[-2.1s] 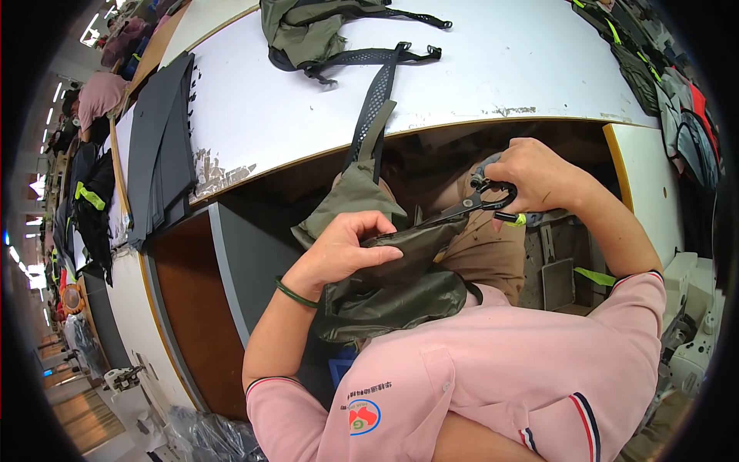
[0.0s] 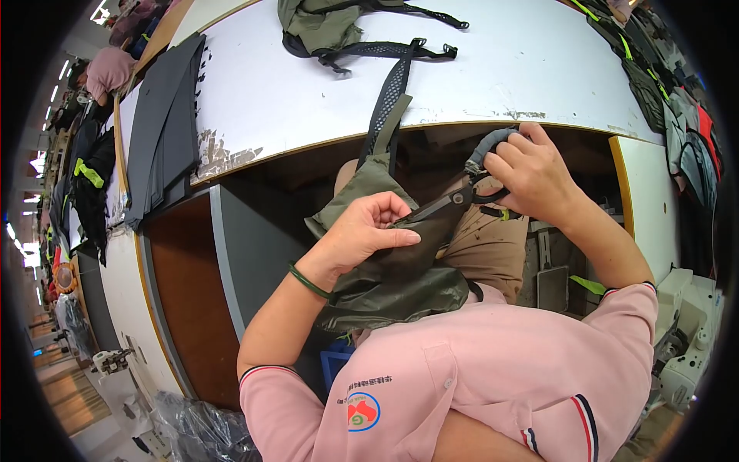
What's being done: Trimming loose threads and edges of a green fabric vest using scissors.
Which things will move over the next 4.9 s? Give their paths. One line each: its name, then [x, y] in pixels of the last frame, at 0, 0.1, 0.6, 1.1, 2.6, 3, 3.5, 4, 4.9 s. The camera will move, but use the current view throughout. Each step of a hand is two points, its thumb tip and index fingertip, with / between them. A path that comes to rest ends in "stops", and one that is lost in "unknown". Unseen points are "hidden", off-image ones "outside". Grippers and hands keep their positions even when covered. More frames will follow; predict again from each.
large black-handled scissors: [462, 196] [460, 196] [490, 182] [498, 187] [484, 229] [494, 231] [485, 204] [482, 190] [419, 252]
olive green fabric vest: [390, 260] [390, 260] [397, 255] [398, 238] [389, 252] [393, 249] [399, 270] [401, 264] [384, 272]
left hand: [417, 240]/[411, 220] [417, 241]/[410, 221] [406, 242]/[412, 218] [388, 243]/[416, 233] [356, 243]/[358, 236] [351, 255]/[352, 251] [364, 260]/[370, 249] [365, 290]/[364, 273] [363, 284]/[359, 283]
right hand: [488, 187]/[499, 169] [491, 185]/[498, 168] [506, 195]/[522, 166] [512, 204]/[529, 174] [489, 238]/[480, 226] [499, 236]/[492, 225] [479, 221]/[483, 204] [478, 212]/[485, 200] [412, 253]/[408, 243]

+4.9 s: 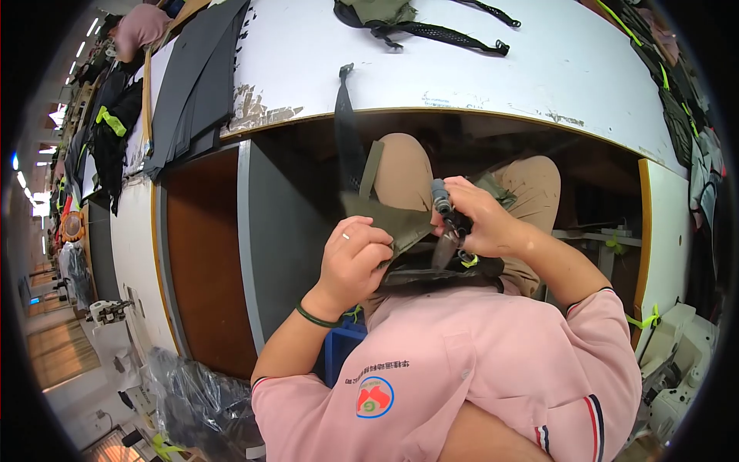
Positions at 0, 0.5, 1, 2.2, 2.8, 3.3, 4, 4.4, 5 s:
large black-handled scissors: [450, 231] [449, 236] [415, 44] [560, 100] hidden [571, 49] [536, 132] [651, 142] [513, 158]
olive green fabric vest: [376, 10] [376, 10] [376, 10] [485, 67] [574, 104] [410, 111] [460, 145] [598, 429] [426, 255]
olive green vest with black panel: hidden hidden hidden [376, 9] [323, 27] stops
left hand: [390, 255]/[387, 252] [409, 256]/[400, 224] [304, 368]/[303, 358] [381, 70]/[383, 48] [442, 108]/[465, 137] [367, 187]/[389, 162] [438, 228]/[483, 199] [398, 128]/[425, 55] [369, 232]/[351, 242]
right hand: [444, 231]/[442, 219] [443, 249]/[439, 234] [404, 58]/[418, 44] [559, 101]/[566, 93] [648, 58]/[659, 52] [541, 65]/[558, 64] [493, 157]/[510, 135] [591, 261]/[624, 202] [500, 184]/[509, 151]

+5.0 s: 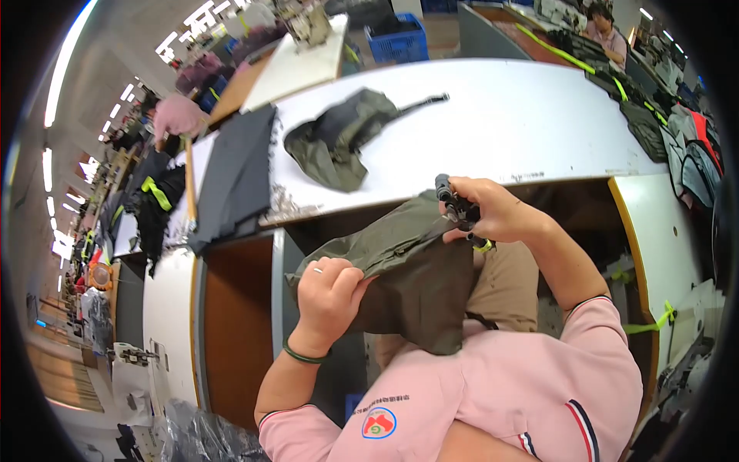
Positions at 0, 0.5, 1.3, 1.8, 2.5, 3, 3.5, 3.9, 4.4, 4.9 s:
large black-handled scissors: [456, 211] [463, 263] [478, 229] [497, 218] [474, 255] [478, 248] [476, 251] [477, 252] [514, 257] [510, 261]
olive green fabric vest: [398, 271] [416, 285] [419, 287] [422, 282] [422, 287] [422, 288] [421, 288] [424, 286] [426, 260] [428, 259]
left hand: [371, 278]/[357, 279] [404, 322]/[398, 317] [425, 293]/[425, 284] [426, 290]/[428, 280] [437, 287]/[439, 276] [441, 286]/[441, 276] [443, 288]/[444, 278] [443, 293]/[442, 283] [428, 316]/[440, 308] [430, 314]/[441, 304]
right hand: [452, 232]/[452, 207] [463, 273]/[465, 258] [462, 264]/[468, 253] [491, 249]/[500, 227] [495, 264]/[497, 234] [500, 255]/[499, 226] [499, 248]/[497, 225] [481, 269]/[483, 251] [531, 257]/[530, 235] [532, 248]/[528, 236]

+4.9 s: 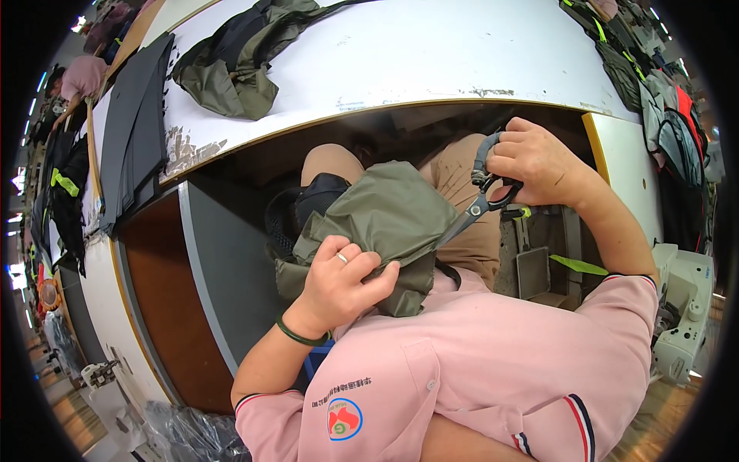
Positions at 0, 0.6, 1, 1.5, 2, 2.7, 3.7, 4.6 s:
large black-handled scissors: [480, 204] [418, 221] [421, 215] [467, 207] [468, 193] [428, 226] [421, 221] [428, 212]
olive green fabric vest: [375, 229] [385, 252] [374, 245] [374, 227] [376, 244] [360, 238] [361, 237] [370, 236]
left hand: [380, 280]/[395, 271] [361, 258]/[363, 249] [355, 298]/[350, 285] [325, 257]/[327, 260] [344, 277]/[340, 268] [346, 287]/[353, 282] [347, 283]/[352, 278] [349, 273]/[350, 261]
right hand: [509, 189]/[508, 176] [438, 228]/[440, 208] [438, 216]/[446, 199] [471, 203]/[484, 188] [467, 210]/[476, 195] [457, 229]/[460, 195] [450, 205]/[449, 190] [447, 223]/[455, 188]

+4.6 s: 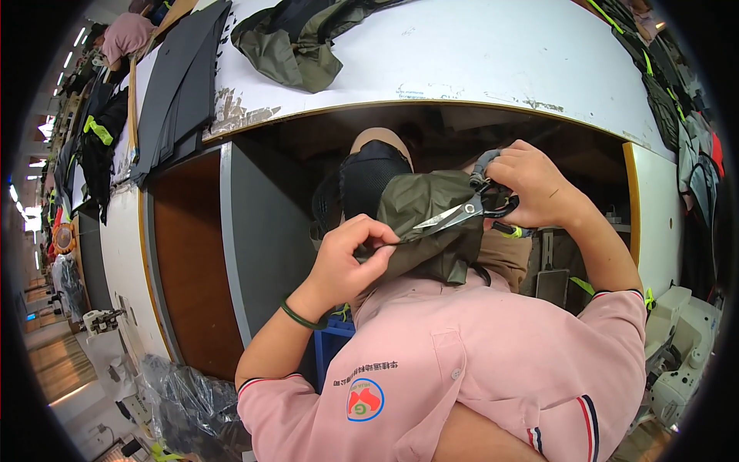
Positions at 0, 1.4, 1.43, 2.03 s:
left hand: [389, 252]/[392, 241] [401, 254]/[411, 241] stops

